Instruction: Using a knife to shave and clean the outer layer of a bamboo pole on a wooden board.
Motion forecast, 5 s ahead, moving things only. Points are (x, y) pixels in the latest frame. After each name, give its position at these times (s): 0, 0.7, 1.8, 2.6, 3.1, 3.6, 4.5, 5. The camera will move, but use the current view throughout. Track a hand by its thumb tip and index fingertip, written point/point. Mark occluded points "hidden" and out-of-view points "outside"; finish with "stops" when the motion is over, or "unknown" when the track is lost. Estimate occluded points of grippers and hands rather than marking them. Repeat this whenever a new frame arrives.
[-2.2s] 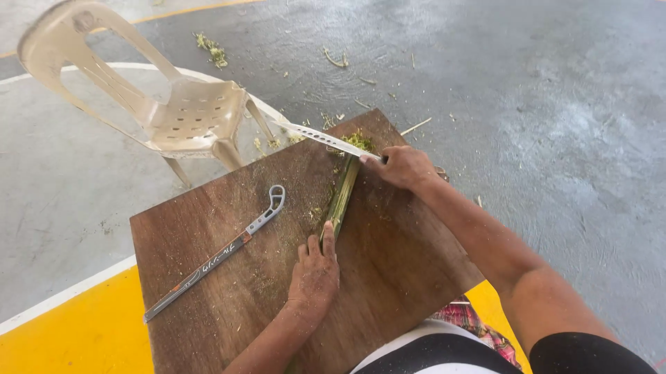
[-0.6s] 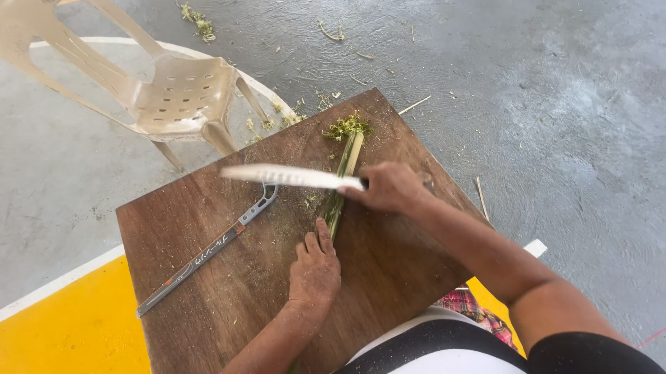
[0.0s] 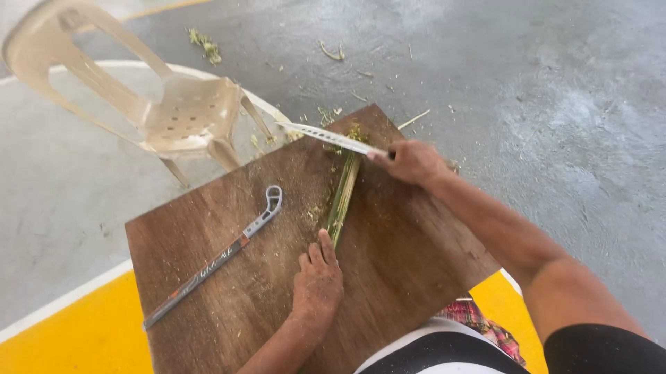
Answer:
large knife with perforated blade: (353, 144) (336, 210) (367, 163) (357, 172) (347, 179) (321, 188) (320, 144) (306, 202)
left hand: (324, 271)/(315, 230) (332, 269)/(316, 233) (342, 268)/(328, 234) (323, 268)/(322, 224) (319, 267)/(319, 226) (314, 271)/(315, 227) (313, 271)/(312, 227) (320, 270)/(312, 228)
right hand: (372, 159)/(389, 161) (365, 220)/(387, 213) (378, 178)/(398, 165) (366, 188)/(387, 169) (360, 193)/(384, 183) (342, 201)/(367, 193) (331, 157)/(354, 160) (331, 211)/(348, 198)

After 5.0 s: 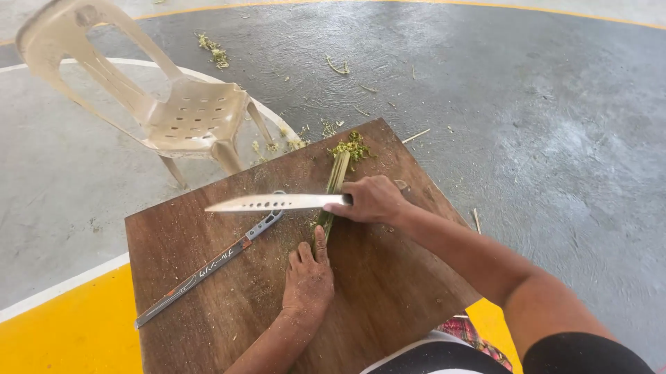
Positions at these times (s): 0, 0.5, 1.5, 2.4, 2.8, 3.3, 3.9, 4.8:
large knife with perforated blade: (307, 202) (322, 156) (312, 215) (339, 153) (331, 150) (314, 220) (331, 165) (348, 159)
left hand: (316, 271)/(311, 228) (310, 269)/(311, 223) (329, 260)/(310, 224) (326, 258)/(309, 223) stops
right hand: (331, 212)/(348, 201) (335, 168)/(357, 169) (337, 216)/(360, 209) (350, 176)/(369, 175) (345, 156)/(368, 165) (339, 230)/(362, 224) (347, 180)/(363, 177) (362, 171)/(384, 169)

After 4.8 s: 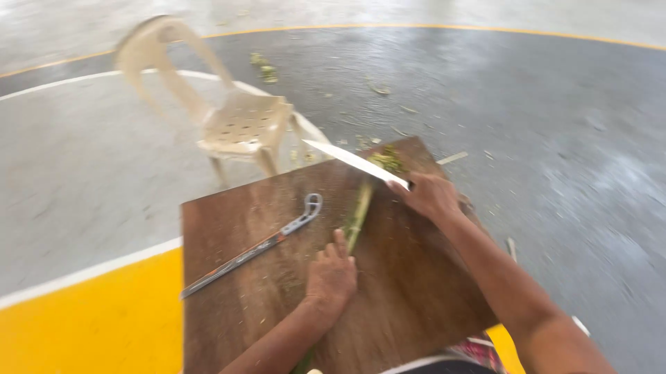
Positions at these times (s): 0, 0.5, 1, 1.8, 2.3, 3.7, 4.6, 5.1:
large knife with perforated blade: (377, 171) (377, 191) (374, 190) (374, 194) (373, 190) stops
green bamboo pole: (351, 239) (353, 236) (352, 228) (335, 271) (324, 262) (345, 237) stops
left hand: (348, 260)/(330, 233) (355, 268)/(342, 233) (347, 276)/(341, 231) (329, 332)/(313, 284) (312, 311)/(305, 271) (348, 266)/(350, 227) stops
right hand: (389, 184)/(411, 184) (385, 207)/(408, 189) (390, 214)/(402, 187) (390, 213)/(399, 188) (385, 209)/(399, 191) (393, 212)/(410, 183) (418, 175)/(437, 187) (396, 197)/(413, 182)

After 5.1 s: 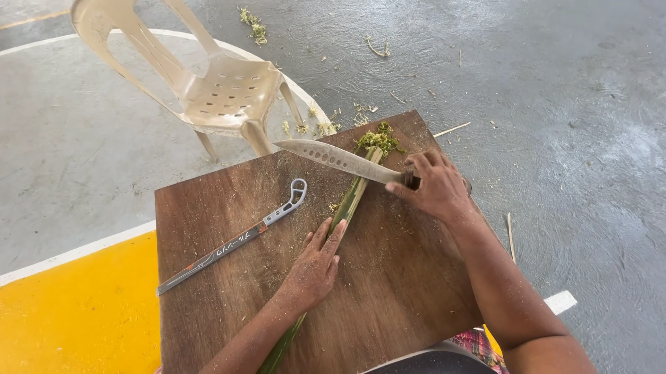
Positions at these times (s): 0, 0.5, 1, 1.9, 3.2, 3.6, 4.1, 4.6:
large knife with perforated blade: (371, 171) (372, 170) (346, 181) (352, 149) (360, 142) (346, 198) (357, 157) (357, 145)
left hand: (336, 257)/(342, 220) (326, 262)/(345, 224) (324, 265)/(341, 223) (330, 258)/(340, 218) (332, 256)/(341, 218) (326, 260)/(345, 223) stops
right hand: (391, 184)/(411, 166) (388, 192)/(408, 174) (363, 201)/(383, 191) (365, 163)/(389, 168) (375, 153)/(398, 161) (366, 216)/(389, 210) (373, 172)/(388, 169) (374, 160)/(392, 166)

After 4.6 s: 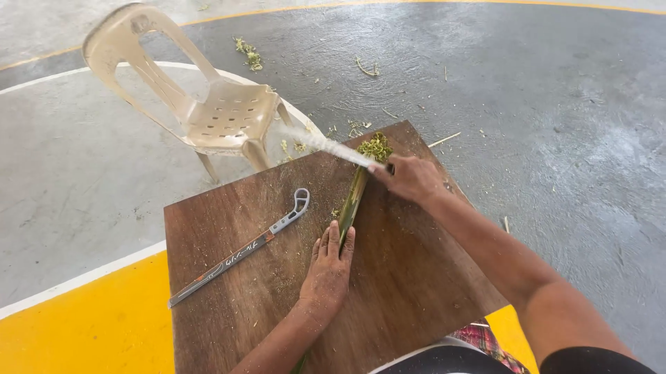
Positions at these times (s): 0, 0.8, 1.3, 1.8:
large knife with perforated blade: (356, 157) (347, 189) (354, 189) (358, 184)
left hand: (328, 270)/(349, 230) (329, 273)/(348, 231) (334, 272)/(346, 232) (342, 275)/(332, 239)
right hand: (372, 170)/(389, 176) (367, 201)/(387, 202) (372, 204)/(391, 196) (371, 199)/(392, 189)

